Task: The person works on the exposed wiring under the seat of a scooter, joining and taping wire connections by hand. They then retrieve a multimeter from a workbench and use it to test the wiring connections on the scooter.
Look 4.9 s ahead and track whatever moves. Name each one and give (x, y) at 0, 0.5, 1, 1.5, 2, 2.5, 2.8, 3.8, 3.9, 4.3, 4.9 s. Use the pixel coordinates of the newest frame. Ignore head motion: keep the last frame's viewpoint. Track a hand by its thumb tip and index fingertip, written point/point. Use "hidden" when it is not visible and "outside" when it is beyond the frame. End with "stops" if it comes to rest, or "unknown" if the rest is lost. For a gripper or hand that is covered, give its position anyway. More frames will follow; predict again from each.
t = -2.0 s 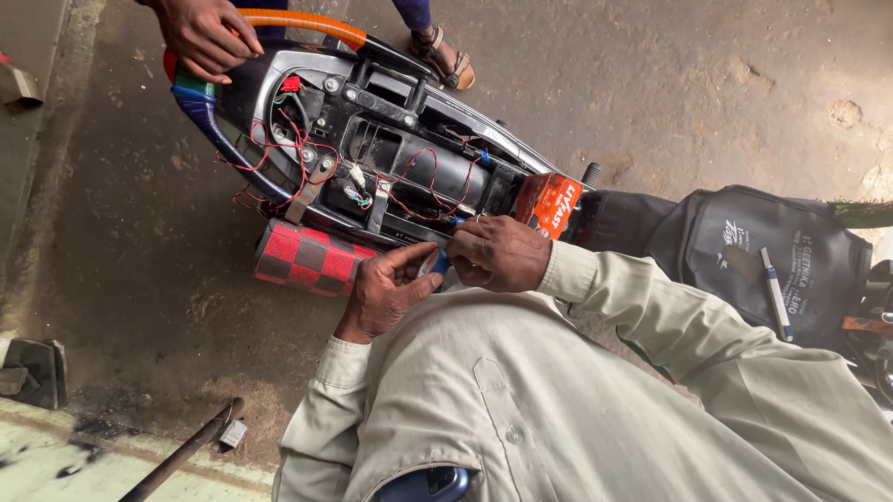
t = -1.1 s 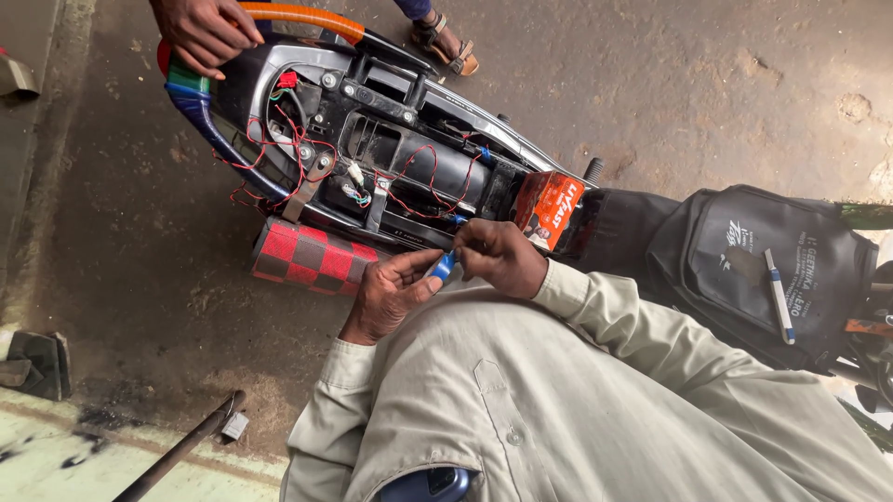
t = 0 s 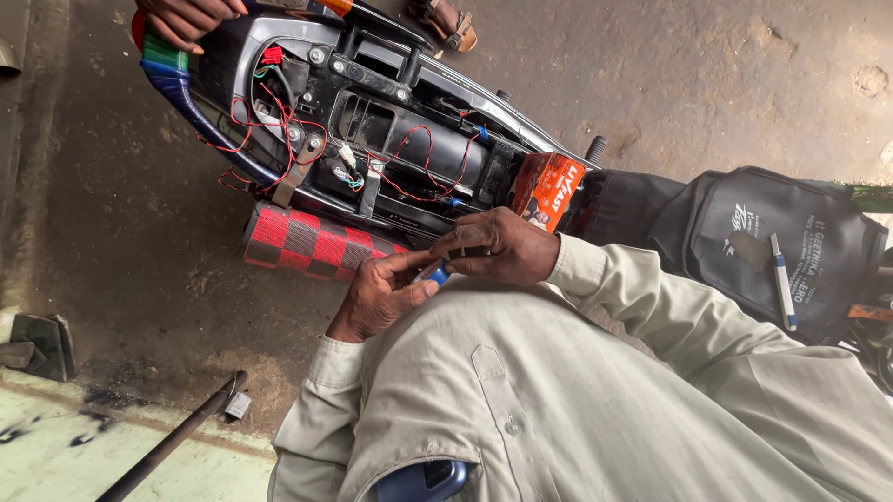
blue electrical tape roll: (435, 275) (437, 283) (437, 281) (439, 276) (443, 279) (443, 275) (445, 276) (438, 277) (439, 274) (396, 237) (354, 237)
left hand: (430, 289)/(439, 253) (435, 290)/(441, 264) (432, 284)/(443, 268) (437, 285)/(439, 261) (437, 286)/(444, 269) (434, 283)/(441, 267) (441, 285)/(441, 265) (436, 288)/(435, 268) (436, 287)/(439, 285) (402, 240)/(396, 228) (357, 214)/(358, 186)
right hand: (453, 270)/(440, 260) (455, 273)/(448, 274) (456, 271)/(449, 273) (457, 270)/(450, 261) (458, 271)/(450, 269) (460, 266)/(453, 266) (461, 272)/(453, 264) (454, 265)/(451, 263) (454, 261)/(455, 262) (452, 226)/(451, 232) (417, 225)/(401, 196)

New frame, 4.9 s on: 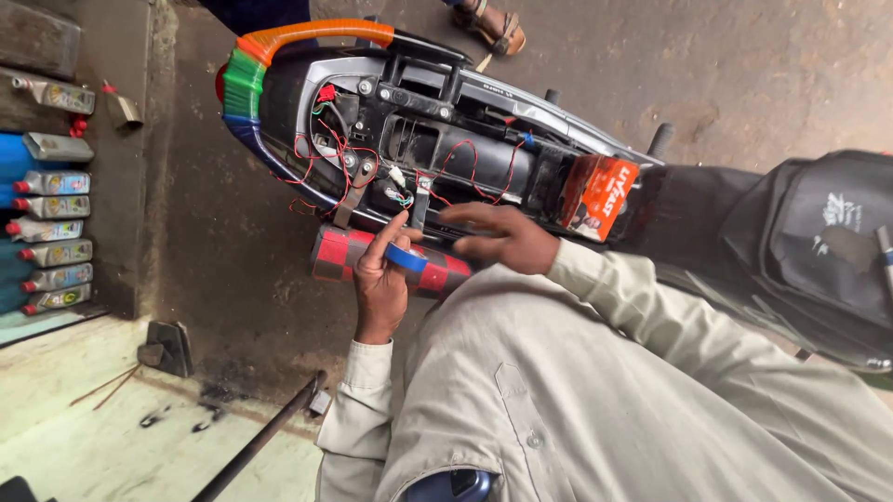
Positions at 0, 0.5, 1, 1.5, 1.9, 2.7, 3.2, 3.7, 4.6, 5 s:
blue electrical tape roll: (405, 259) (375, 245) (388, 212) (384, 153) (381, 111) stops
red and black twisted wire: (472, 177) (472, 177) (472, 177) (472, 177) (472, 177) (446, 176) (458, 181) (463, 184) (466, 175) (467, 178)
left hand: (406, 239)/(407, 212) (372, 232)/(376, 208) (387, 198)/(387, 199) (366, 86)/(366, 92) (373, 102)/(364, 97) (420, 174)/(429, 171) (420, 175)/(431, 175) (440, 181)/(448, 182) (451, 179)/(446, 160) (453, 180)/(454, 172)
right hand: (462, 245)/(447, 217) (395, 263)/(396, 266) (399, 252)/(395, 255) (461, 223)/(456, 221) (474, 223)/(471, 224) (430, 180)/(428, 179) (447, 164)/(451, 167) (445, 183)/(454, 179) (460, 168)/(458, 167) (460, 173)/(456, 171)

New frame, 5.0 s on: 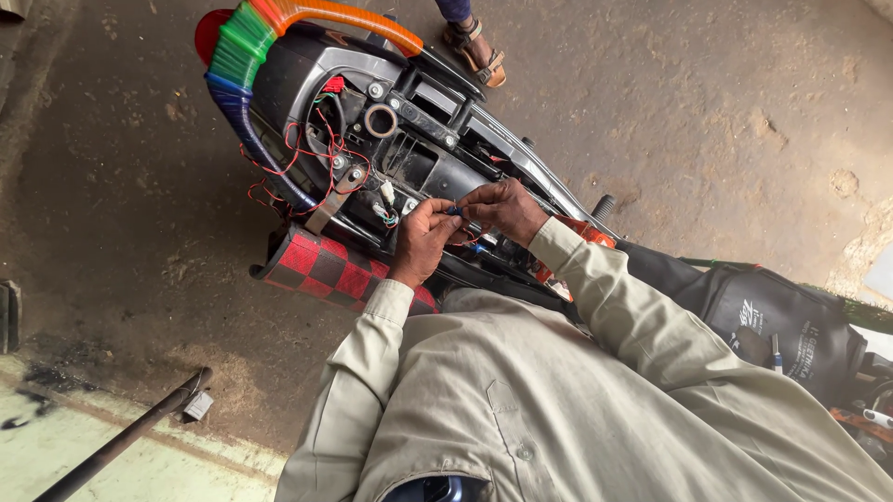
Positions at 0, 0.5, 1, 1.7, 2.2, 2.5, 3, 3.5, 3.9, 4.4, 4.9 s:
left hand: (458, 217)/(457, 209) (460, 216)/(460, 208) (459, 216)/(460, 205) (458, 210)/(459, 205) (460, 212)/(462, 208) (455, 212)/(463, 209) (456, 215)/(462, 207) (459, 215)/(445, 185) (461, 210)/(453, 182) (468, 206)/(468, 211) (464, 196)/(465, 198)
right hand: (466, 212)/(459, 208) (469, 211)/(463, 208) (469, 214)/(464, 210) (467, 215)/(461, 207) (467, 219)/(468, 215) (462, 235)/(463, 221) (468, 219)/(465, 208) (469, 222)/(467, 213) (473, 216)/(474, 209) (473, 213)/(473, 201) (465, 227)/(471, 216)

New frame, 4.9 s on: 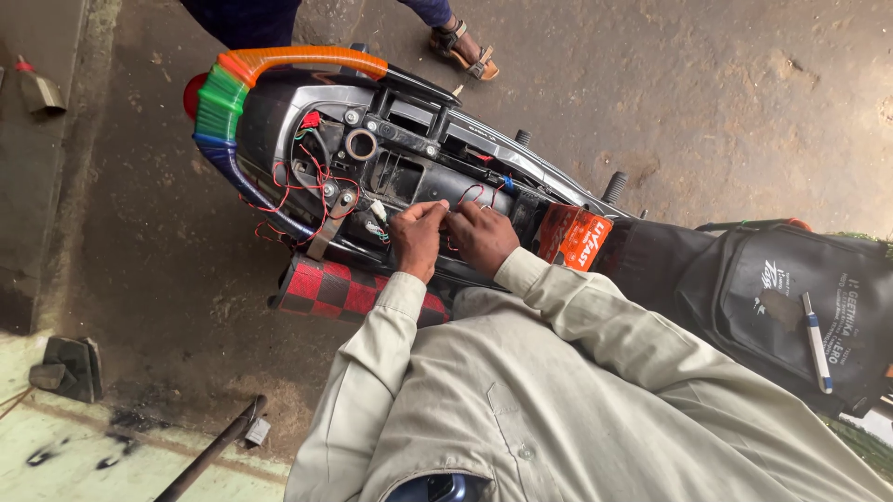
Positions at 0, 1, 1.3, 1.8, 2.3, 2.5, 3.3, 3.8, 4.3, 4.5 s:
left hand: (445, 202)/(447, 204) (443, 212)/(425, 179) (450, 212)/(435, 186) (448, 212)/(434, 191) (447, 211)/(430, 188) (444, 210)/(416, 187) (440, 210)/(416, 180) (387, 215)/(391, 205) (441, 206)/(446, 207) (435, 204)/(443, 198)
right hand: (451, 232)/(453, 220) (453, 209)/(453, 208) (453, 211)/(452, 207) (454, 215)/(457, 218) (458, 237)/(455, 217) (461, 245)/(453, 219) (450, 222)/(452, 211) (455, 205)/(459, 203) (450, 216)/(460, 214) (449, 245)/(442, 228)

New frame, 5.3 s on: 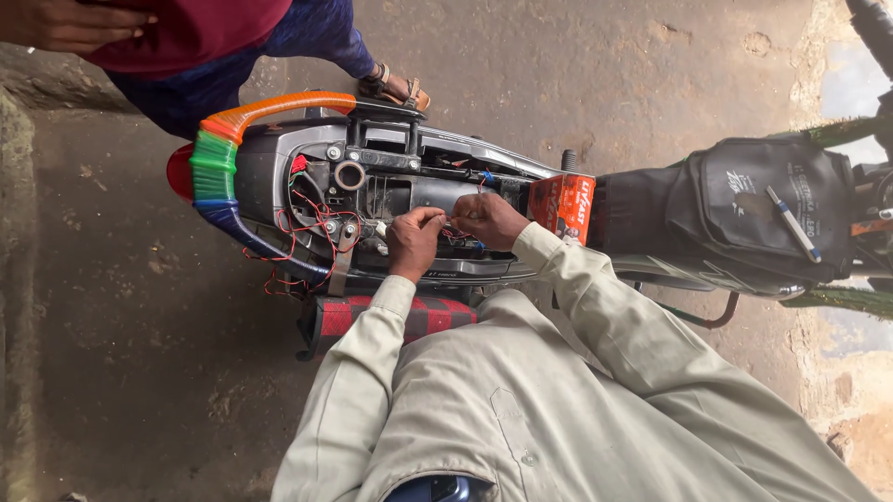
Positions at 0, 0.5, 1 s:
red and black twisted wire: (449, 219) (459, 212) (468, 214)
left hand: (443, 217)/(442, 214) (412, 211)/(403, 196) (438, 178)/(438, 185)
right hand: (453, 225)/(457, 225) (473, 210)/(467, 208) (471, 201)/(469, 202)

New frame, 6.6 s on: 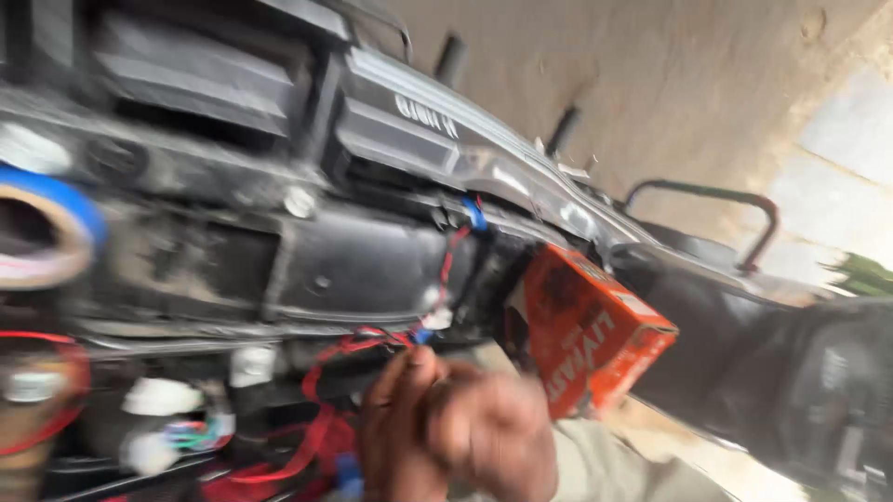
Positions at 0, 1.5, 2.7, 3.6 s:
red and black twisted wire: (419, 336) outside outside outside
left hand: (414, 347)/(447, 381) outside outside outside

